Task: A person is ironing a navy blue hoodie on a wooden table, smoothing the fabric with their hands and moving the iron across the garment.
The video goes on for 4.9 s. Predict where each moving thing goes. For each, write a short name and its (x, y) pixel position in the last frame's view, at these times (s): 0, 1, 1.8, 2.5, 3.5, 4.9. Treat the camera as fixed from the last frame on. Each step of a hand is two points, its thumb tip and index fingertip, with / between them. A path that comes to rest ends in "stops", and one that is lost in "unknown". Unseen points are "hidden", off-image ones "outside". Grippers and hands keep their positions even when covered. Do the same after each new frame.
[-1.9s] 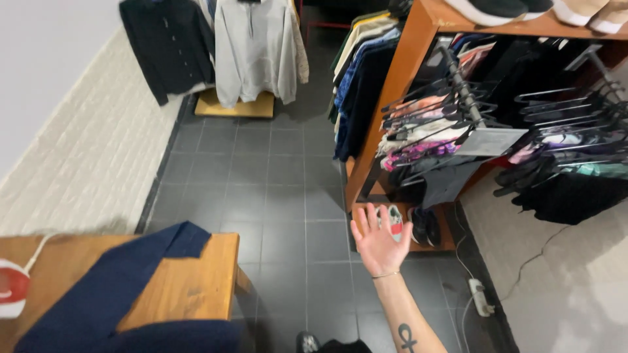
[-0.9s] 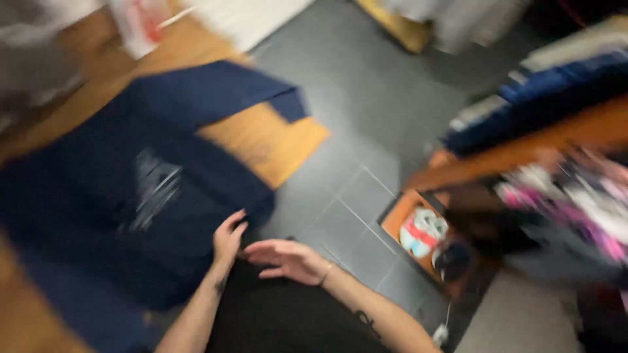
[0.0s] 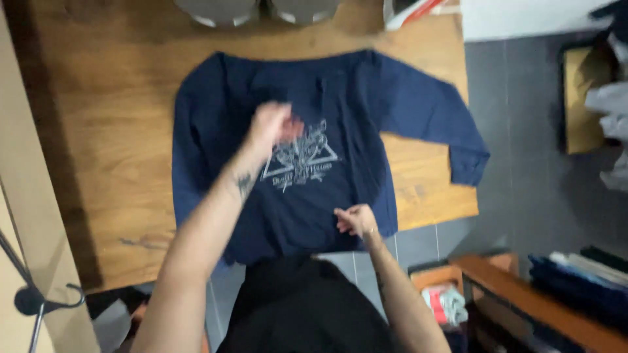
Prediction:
navy blue hoodie with white print: (297, 149) (319, 174) (330, 187) (323, 180) (295, 162) (292, 153)
left hand: (290, 101)/(286, 105) (233, 236)/(223, 238) (211, 246)/(206, 249) (227, 258)/(219, 259) (220, 259)/(214, 256) (141, 185)/(112, 178)
right hand: (333, 209)/(339, 218) (383, 228)/(388, 228) (388, 233)/(390, 229) (377, 233)/(380, 234) (388, 232)/(388, 229) (368, 219)/(368, 215)

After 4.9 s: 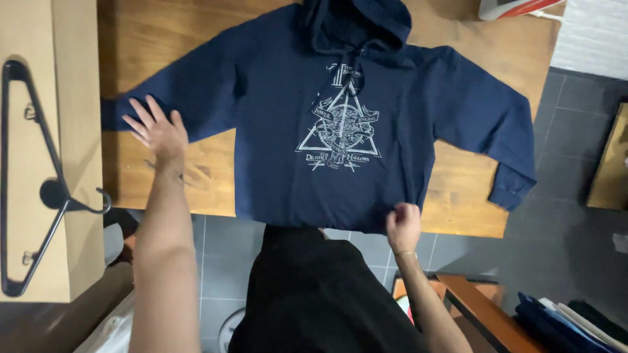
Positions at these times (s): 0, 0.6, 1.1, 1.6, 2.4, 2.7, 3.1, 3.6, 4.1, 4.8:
navy blue hoodie with white print: (341, 124) (339, 133) (351, 126) (365, 124) (377, 116) (377, 116) (377, 116) (377, 116) (371, 120) (364, 125)
left hand: (174, 114)/(148, 98) (127, 84)/(118, 82) (307, 84)/(304, 62) (418, 95)/(429, 78) (431, 73)/(437, 48) (411, 138)/(410, 119) (374, 163)/(360, 141) (432, 150)/(425, 134) (504, 53)/(502, 53) (532, 87)/(531, 85)
right hand: (394, 213)/(396, 209) (360, 176)/(375, 152) (441, 186)/(450, 177) (527, 186)/(537, 184) (578, 114)/(609, 82) (477, 91)/(496, 67) (482, 89)/(500, 60) (478, 113)/(532, 96) (489, 111)/(537, 105) (532, 116)/(531, 126)

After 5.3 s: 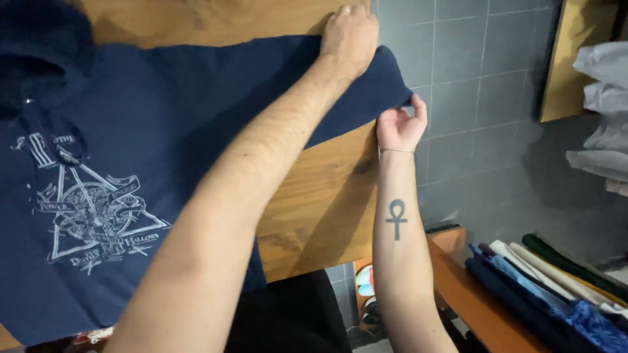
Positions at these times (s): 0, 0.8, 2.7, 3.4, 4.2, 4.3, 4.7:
red and white corded iron: hidden outside (554, 271) (84, 273) (80, 167) (80, 163) (105, 188)
left hand: (364, 25)/(367, 26) (340, 80)/(345, 66) (167, 129)/(115, 99) (44, 112)/(46, 90) (59, 116)/(13, 73) stops
right hand: (411, 94)/(409, 94) (410, 111)/(413, 108) (556, 294)/(566, 260) (112, 229)/(140, 209) (112, 137)/(142, 124) (112, 127)/(144, 121) (131, 160)/(165, 149)

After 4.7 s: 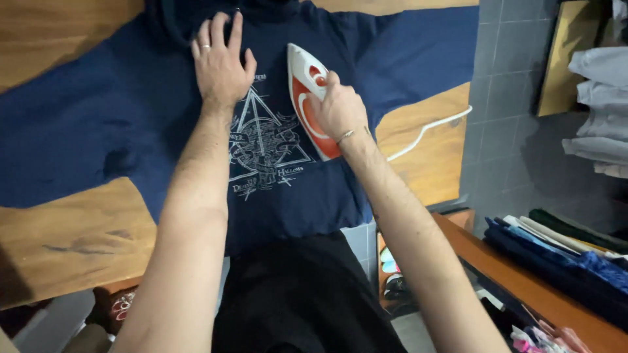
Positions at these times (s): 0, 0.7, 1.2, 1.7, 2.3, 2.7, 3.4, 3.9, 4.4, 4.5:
navy blue hoodie with white print: (261, 142) (261, 142) (245, 128) (253, 129) (256, 132) (256, 132) (256, 132) (256, 132) (260, 127) (262, 125)
red and white corded iron: (314, 102) (321, 179) (348, 176) (343, 193) (350, 194) (338, 198) (305, 186) (275, 220) (258, 226) (255, 219)
left hand: (250, 54)/(238, 15) (341, 72)/(343, 68) (367, 113)/(370, 107) (368, 120)/(372, 102) (368, 128)/(369, 87) unknown
right hand: (309, 91)/(329, 85) (304, 190)/(314, 164) (334, 178)/(355, 166) (328, 200)/(350, 180) (339, 195)/(361, 180) (321, 206)/(341, 188) (289, 197)/(296, 165) (260, 227)/(265, 193) (242, 234)/(241, 204) (233, 228)/(240, 202)

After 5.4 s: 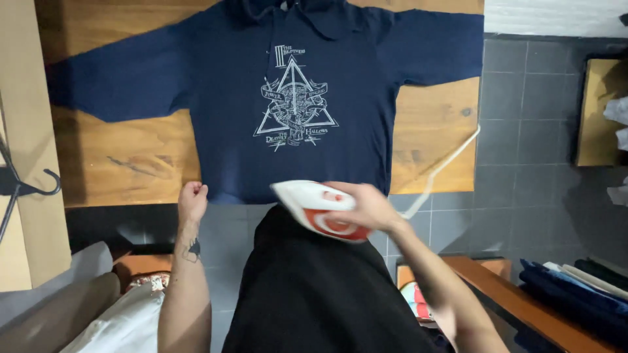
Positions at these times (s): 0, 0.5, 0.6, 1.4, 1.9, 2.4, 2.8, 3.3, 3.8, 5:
navy blue hoodie with white print: (294, 104) (288, 101) (291, 97) (292, 95) (283, 93) stops
red and white corded iron: (326, 210) (579, 220) (535, 209) (276, 143) (232, 130) (236, 59) (224, 52) (217, 82) (217, 116) (305, 171)
left hand: (204, 183)/(202, 185) (203, 176)/(196, 184) (205, 176)/(198, 182) (200, 178)/(194, 184) (190, 86)/(190, 62) (185, 83)/(169, 50) (183, 82)/(168, 49) (180, 86)/(167, 51) (175, 74)/(166, 49) (267, 40)/(269, 11)
right hand: (326, 218)/(324, 181) (565, 229)/(582, 206) unknown

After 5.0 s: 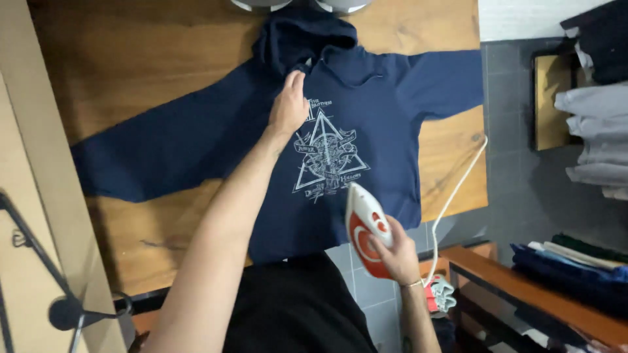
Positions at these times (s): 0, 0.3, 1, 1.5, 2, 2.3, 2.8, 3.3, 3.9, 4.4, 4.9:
red and white corded iron: (369, 230) (403, 196) (391, 161) (390, 159) (391, 156) (384, 123) (371, 83) (399, 158) (412, 219) (546, 284) (515, 47)
left hand: (301, 99)/(302, 73) (299, 83)/(299, 56) (306, 84)/(313, 75) (306, 84)/(314, 80) (311, 80)/(313, 76) (344, 86)/(351, 75) (328, 62)/(333, 29) (324, 57)/(332, 33) (317, 64)/(330, 34) (198, 191)/(188, 175) (149, 167)/(121, 156)
right hand: (368, 236)/(382, 214) (405, 195)/(416, 183) (391, 161)/(402, 148) (391, 158)/(401, 148) (389, 153)/(401, 142) (382, 121)/(392, 104) (369, 76)/(380, 67) (398, 154)/(409, 142) (414, 214)/(423, 209) (530, 283)/(525, 256) (521, 91)/(499, 49)

